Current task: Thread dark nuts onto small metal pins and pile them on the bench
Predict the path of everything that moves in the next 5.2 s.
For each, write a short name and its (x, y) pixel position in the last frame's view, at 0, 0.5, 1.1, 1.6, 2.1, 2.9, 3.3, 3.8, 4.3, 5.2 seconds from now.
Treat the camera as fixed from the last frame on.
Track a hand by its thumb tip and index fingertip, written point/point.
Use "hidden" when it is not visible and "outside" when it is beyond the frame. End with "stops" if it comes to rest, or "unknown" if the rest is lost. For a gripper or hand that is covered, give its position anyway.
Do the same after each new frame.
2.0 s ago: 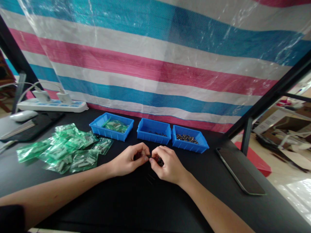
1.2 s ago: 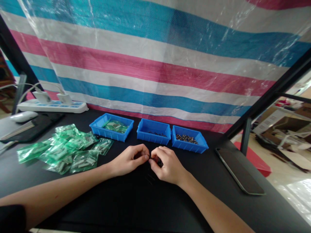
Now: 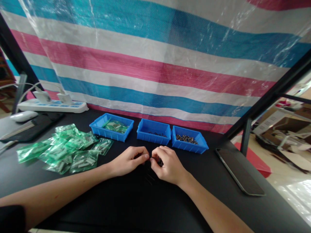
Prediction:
left hand: (149, 155)/(146, 163) (149, 157)/(148, 160) (149, 158)/(148, 158) (149, 155)/(147, 163) (149, 157)/(148, 159) (150, 158)/(149, 159) (149, 158)/(148, 161) (150, 159)/(148, 159) (150, 156)/(148, 163) (149, 155)/(148, 156)
right hand: (153, 159)/(154, 162) (152, 161)/(153, 163) (152, 160)/(153, 162) (153, 159)/(153, 162) (152, 160)/(152, 161) (152, 158)/(152, 159) (152, 159)/(152, 161) (152, 160)/(152, 162) (152, 158)/(151, 160) (151, 158)/(150, 157)

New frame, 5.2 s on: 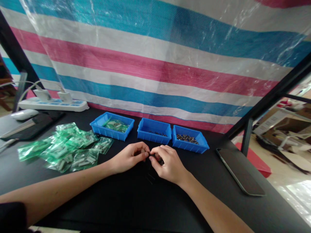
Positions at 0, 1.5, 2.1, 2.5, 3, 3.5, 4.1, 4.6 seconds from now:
left hand: (150, 154)/(149, 156) (150, 166)/(154, 165) (148, 169)/(147, 170) (145, 162)/(146, 162) (146, 155)/(146, 155) (147, 155)/(148, 153) (147, 156)/(147, 157) (147, 153)/(147, 153)
right hand: (151, 157)/(150, 156) (174, 137)/(172, 137) (174, 136)/(171, 136) (165, 142)/(163, 142) (154, 153)/(151, 151) (154, 154)/(153, 158) (155, 153)/(152, 154) (155, 154)/(152, 155)

